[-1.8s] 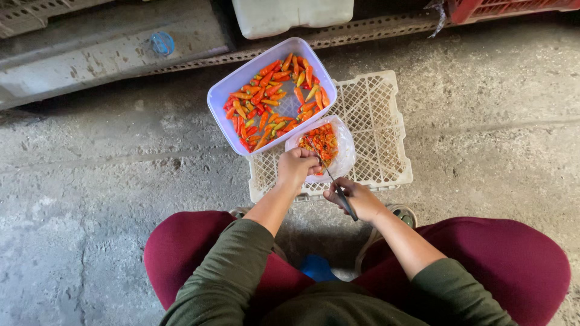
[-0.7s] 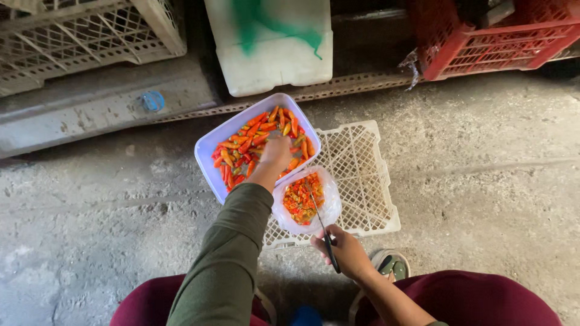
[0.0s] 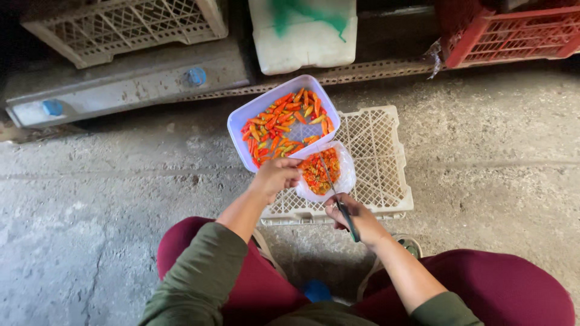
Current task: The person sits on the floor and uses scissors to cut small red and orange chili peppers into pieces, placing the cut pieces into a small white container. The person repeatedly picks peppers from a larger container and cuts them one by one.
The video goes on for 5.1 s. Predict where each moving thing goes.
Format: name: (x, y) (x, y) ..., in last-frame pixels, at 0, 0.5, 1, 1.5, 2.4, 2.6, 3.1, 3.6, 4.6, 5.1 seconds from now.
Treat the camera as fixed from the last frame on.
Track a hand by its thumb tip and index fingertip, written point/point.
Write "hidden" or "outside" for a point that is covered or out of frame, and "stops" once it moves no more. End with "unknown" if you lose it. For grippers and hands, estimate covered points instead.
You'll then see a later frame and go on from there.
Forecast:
handful of chili peppers: (298, 168) (316, 184) (318, 187) stops
left hand: (299, 173)/(300, 165) (313, 191)/(316, 182) (313, 192)/(318, 184) (314, 193)/(318, 186) (315, 185)/(318, 186) (316, 188)/(317, 191) (315, 184)/(315, 185) stops
right hand: (327, 209)/(327, 206) (328, 210)/(329, 214) (325, 212)/(330, 218) (326, 212)/(327, 218) (325, 212)/(328, 222) (324, 212)/(327, 221) (323, 213)/(324, 219) (323, 215)/(328, 224) (322, 213)/(324, 218) (322, 215)/(326, 224)

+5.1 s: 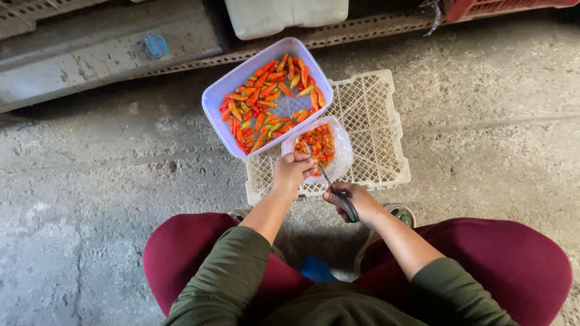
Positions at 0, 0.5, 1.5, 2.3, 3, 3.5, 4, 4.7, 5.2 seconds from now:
handful of chili peppers: hidden hidden hidden hidden hidden (269, 114) (279, 111) (310, 157) (314, 162)
left hand: (311, 159)/(309, 158) (311, 159)/(310, 160) (310, 160)/(309, 159) (306, 154)/(307, 152) (309, 157)/(304, 156) (282, 120)/(281, 114) (286, 115)/(283, 113) (311, 153)/(308, 150) (313, 165)/(314, 155)
right hand: (324, 193)/(329, 201) (322, 193)/(324, 196) (321, 194)/(325, 198) (321, 192)/(323, 195) (320, 196)/(326, 198) (328, 190)/(332, 190) (327, 187)/(332, 185) (329, 187)/(328, 187) (328, 186)/(329, 192)

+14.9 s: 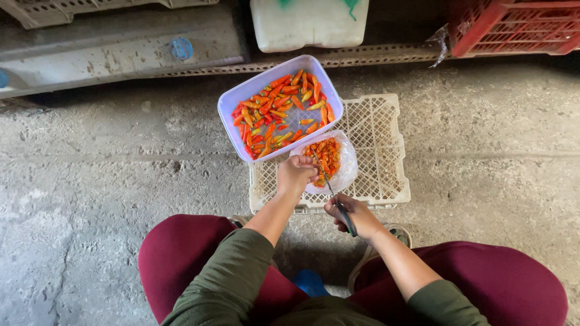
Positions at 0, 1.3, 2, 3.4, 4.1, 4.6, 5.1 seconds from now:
black and green handled scissors: (335, 198) (345, 191) (346, 198) (341, 191) stops
handful of chili peppers: hidden (296, 107) (314, 99) (321, 164) stops
left hand: (315, 169)/(313, 162) (300, 115)/(304, 112) (319, 106)/(319, 101) (319, 165)/(319, 162) stops
right hand: (326, 204)/(329, 210) (335, 193)/(337, 203) (339, 198)/(341, 211) (334, 200)/(334, 206) (332, 199)/(333, 204) stops

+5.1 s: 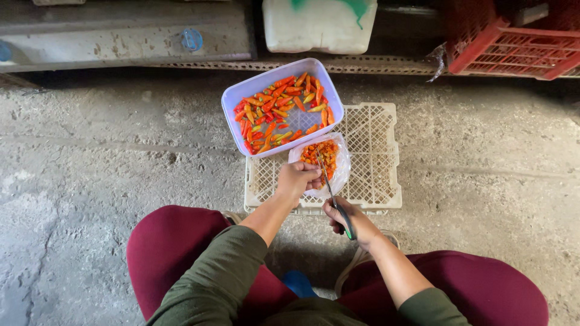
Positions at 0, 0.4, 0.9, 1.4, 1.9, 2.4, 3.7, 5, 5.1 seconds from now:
black and green handled scissors: (333, 199) (334, 200) (335, 200) (333, 199) (333, 200) (332, 201) (337, 199) (344, 195) (346, 197)
handful of chili peppers: hidden hidden hidden hidden hidden hidden hidden (291, 109) (297, 122)
left hand: (318, 171)/(318, 170) (318, 172)/(318, 171) (318, 171)/(317, 170) (321, 173)/(318, 173) (318, 172)/(317, 171) (320, 172)/(318, 173) (323, 166)/(317, 165) (295, 113)/(293, 111) (299, 126)/(297, 124)
right hand: (325, 205)/(324, 209) (325, 207)/(328, 212) (326, 208)/(328, 212) (325, 207)/(327, 213) (325, 207)/(326, 213) (323, 209)/(327, 214) (326, 208)/(332, 214) (331, 200)/(335, 202) (333, 203)/(337, 205)

